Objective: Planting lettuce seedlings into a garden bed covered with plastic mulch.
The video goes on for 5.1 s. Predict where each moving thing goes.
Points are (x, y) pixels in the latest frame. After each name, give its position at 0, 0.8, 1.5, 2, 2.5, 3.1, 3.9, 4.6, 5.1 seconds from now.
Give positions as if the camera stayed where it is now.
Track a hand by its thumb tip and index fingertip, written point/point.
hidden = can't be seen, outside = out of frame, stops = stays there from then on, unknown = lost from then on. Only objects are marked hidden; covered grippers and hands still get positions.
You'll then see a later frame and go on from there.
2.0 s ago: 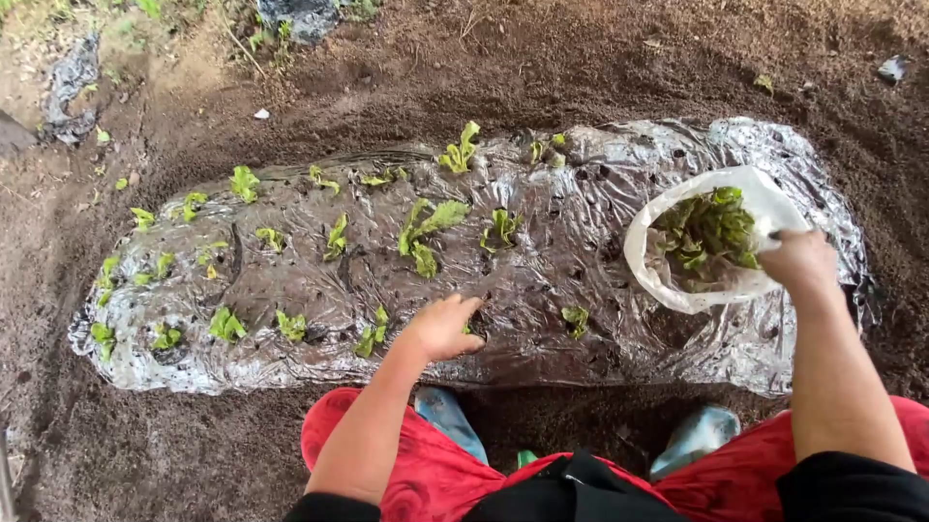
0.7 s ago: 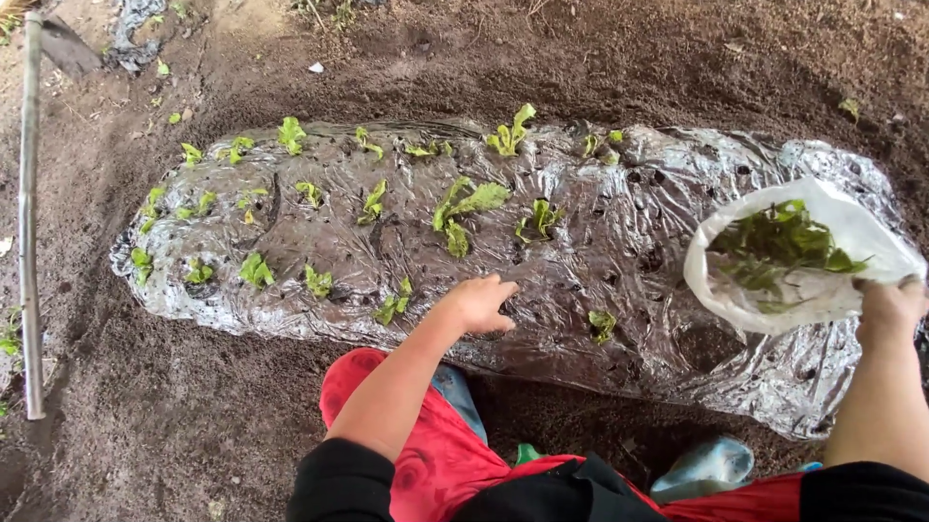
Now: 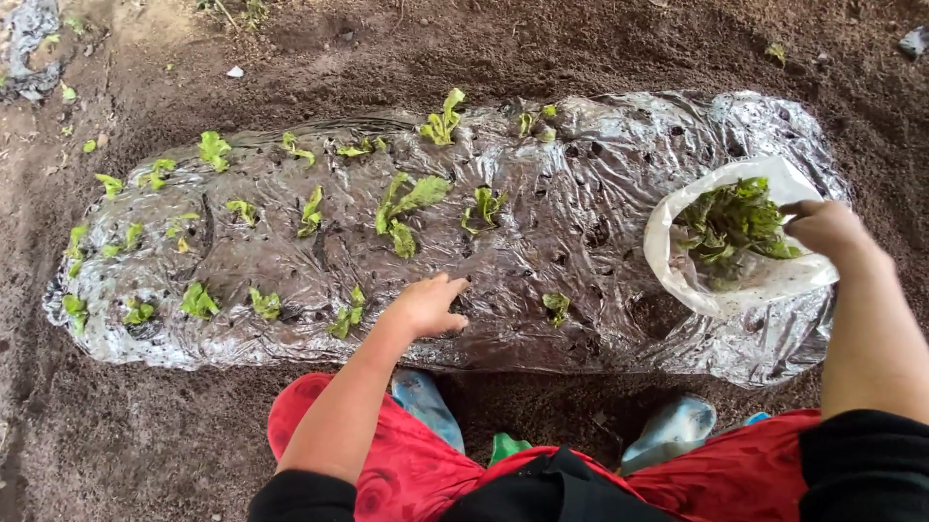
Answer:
small lettuce seedling: hidden (748, 191) (524, 247) (548, 269) (527, 288) (530, 279) (517, 267) (538, 206) (562, 206)
left hand: (465, 326)/(468, 283) (475, 318)/(479, 283) (540, 288)/(519, 260) (530, 293)/(526, 281) (527, 293)/(529, 298) (520, 285)/(521, 289) (517, 277)/(515, 281) (543, 211)/(538, 220) (561, 212)/(558, 221)
right hand: (788, 234)/(781, 216) (775, 198)/(771, 199) (546, 258)/(539, 257) (572, 297)/(555, 247) (546, 303)/(517, 265) (583, 281)/(567, 267) (573, 282)/(558, 260) (587, 227)/(592, 214) (582, 213)/(592, 205)

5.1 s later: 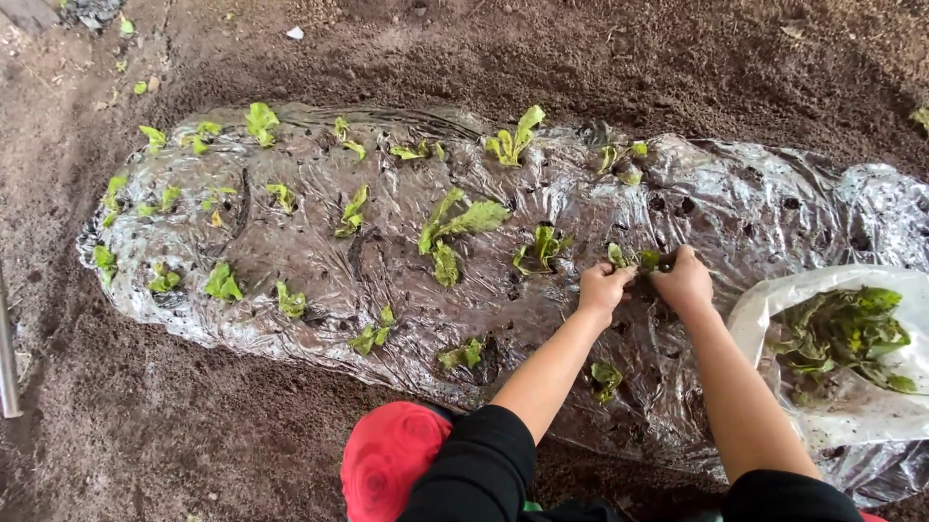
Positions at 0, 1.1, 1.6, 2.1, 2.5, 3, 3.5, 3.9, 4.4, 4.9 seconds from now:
left hand: (630, 268)/(623, 275) (624, 267)/(618, 274) (629, 267)/(615, 273) (628, 271)/(616, 275) (630, 273)/(618, 274) (641, 278)/(623, 275) (636, 276)/(620, 272) (637, 276)/(622, 271) (650, 280)/(631, 274) (645, 283)/(638, 275)
right hand: (655, 274)/(668, 266) (661, 274)/(671, 261) (662, 296)/(653, 275) (660, 291)/(654, 268) (659, 276)/(674, 269) (649, 278)/(674, 264) (654, 279)/(676, 265) (653, 278)/(668, 265) (662, 292)/(656, 274) (655, 290)/(656, 276)

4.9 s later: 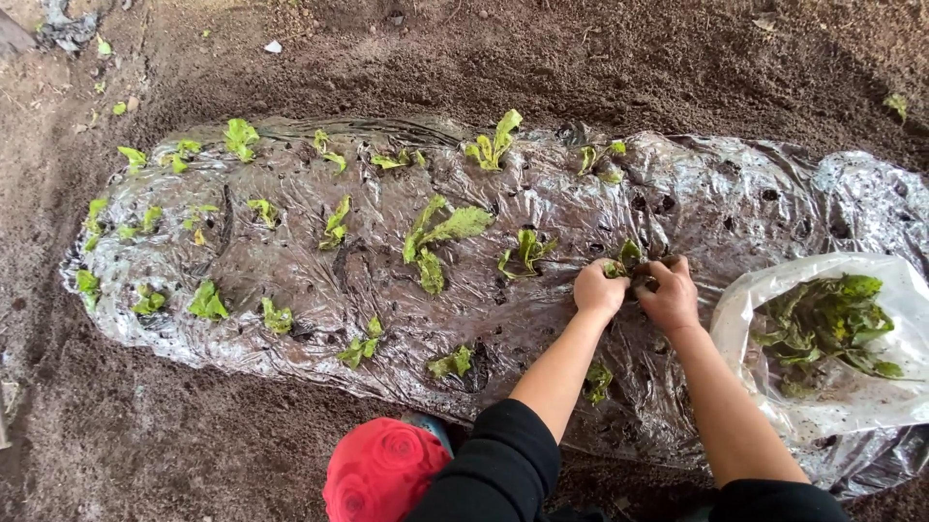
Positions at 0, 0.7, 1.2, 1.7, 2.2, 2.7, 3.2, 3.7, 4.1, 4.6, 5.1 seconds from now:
white plastic bag of seedlings: (823, 341) (823, 341) (823, 341) (823, 341) (823, 341) (823, 341) (823, 341) (832, 339) (826, 351) (854, 332) (642, 304)
small lettuce seedling: (626, 260) (628, 259) (630, 256) (630, 262) (638, 282) stops
left hand: (627, 281)/(621, 273) (627, 275)/(624, 271) (638, 272)/(626, 266) (626, 265)/(607, 253) (509, 450)/(514, 393) (516, 486)/(532, 421) (506, 446)/(513, 395) (773, 474)/(768, 400) (802, 446)/(762, 371) (808, 392)/(777, 340) (577, 360)/(606, 332)
right hand: (639, 287)/(640, 273) (635, 289)/(637, 275) (639, 280)/(640, 270) (637, 286)/(637, 274) (717, 295)/(710, 264) (777, 442)/(767, 405) outside (897, 365)/(905, 347) (911, 389)/(902, 362) outside (738, 342)/(758, 289)

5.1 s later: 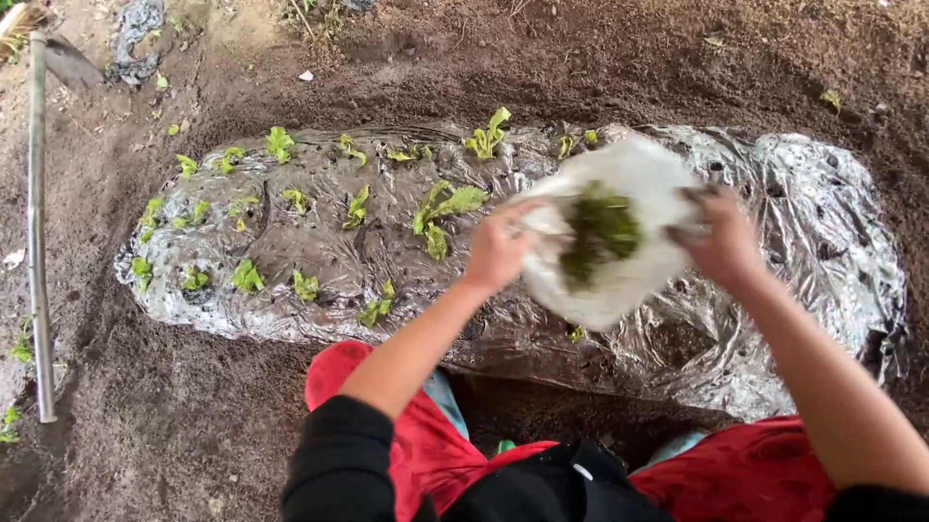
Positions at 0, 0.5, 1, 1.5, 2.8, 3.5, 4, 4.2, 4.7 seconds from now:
white plastic bag of seedlings: (604, 232) (529, 255) (539, 251) stops
leafy lettuce seedling: hidden hidden hidden hidden hidden (539, 232) (553, 261) (575, 294) (594, 291)
left hand: (538, 231)/(557, 208) (485, 294)/(482, 248) (520, 336)/(524, 296) (539, 348)/(557, 315) (543, 254)/(559, 262) (524, 214)/(524, 207) (533, 238)/(540, 234) (565, 267)/(583, 264) (592, 255)/(614, 257)
right hand: (664, 232)/(678, 194) (624, 288)/(618, 246) (710, 269)/(705, 249) (657, 302)/(653, 288) (649, 328)/(645, 307) (639, 302)/(627, 279) (625, 275)/(616, 261) (621, 282)/(596, 253) (637, 297)/(617, 287)

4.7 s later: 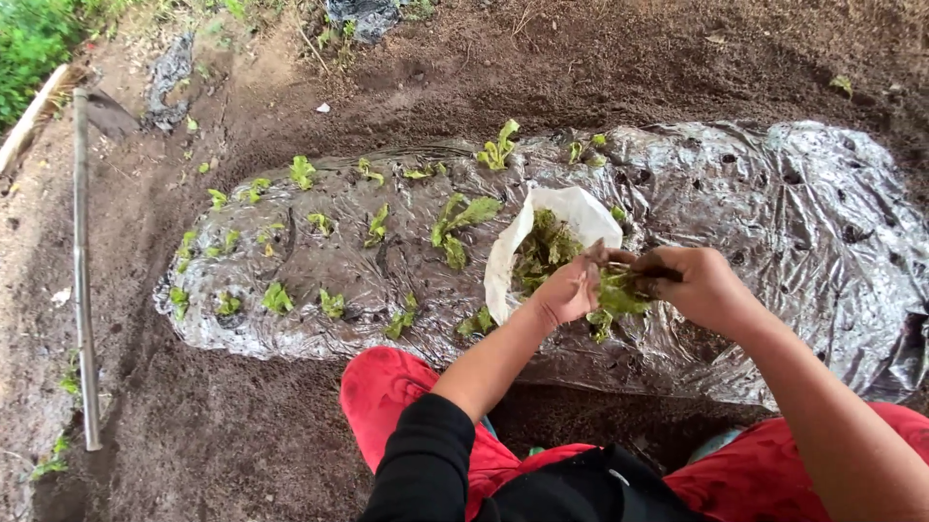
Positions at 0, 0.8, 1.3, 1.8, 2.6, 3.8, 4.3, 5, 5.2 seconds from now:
leafy lettuce seedling: (617, 291) (600, 297) (612, 307) (656, 315) (683, 313) (686, 321) (698, 328) (706, 322) (706, 322)
left hand: (612, 255)/(635, 256) (589, 305)/(597, 301) (621, 317)/(612, 303) (668, 332)/(658, 323) (690, 329)/(683, 319) (695, 339)/(686, 327) (703, 343)/(683, 325) (703, 340)/(697, 323) (703, 337)/(693, 319)
right hand: (661, 294)/(639, 285) (626, 318)/(620, 311) (674, 329)/(667, 317) (721, 342)/(721, 335) (715, 350)/(733, 341) (723, 375)/(708, 357) (731, 372)/(718, 358) (734, 366)/(718, 332) (727, 369)/(717, 340)

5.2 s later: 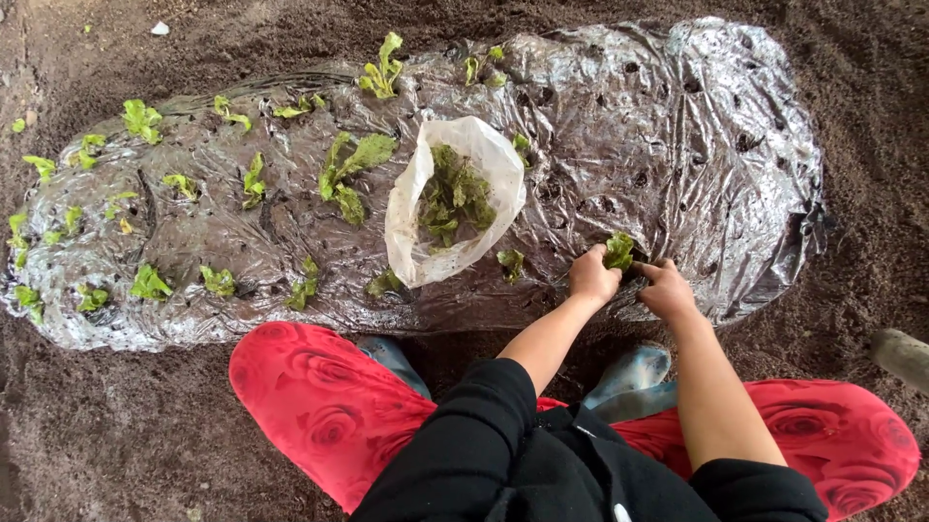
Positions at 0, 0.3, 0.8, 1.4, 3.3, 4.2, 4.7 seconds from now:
left hand: (617, 270)/(608, 252) (622, 271)/(612, 252) (602, 266)/(605, 236) (464, 322)/(480, 303) unknown
right hand: (640, 297)/(631, 268) (645, 299)/(628, 276) (647, 297)/(634, 282) (671, 266)/(671, 260) (614, 304)/(603, 266) (661, 255)/(633, 228) (702, 231)/(684, 213)

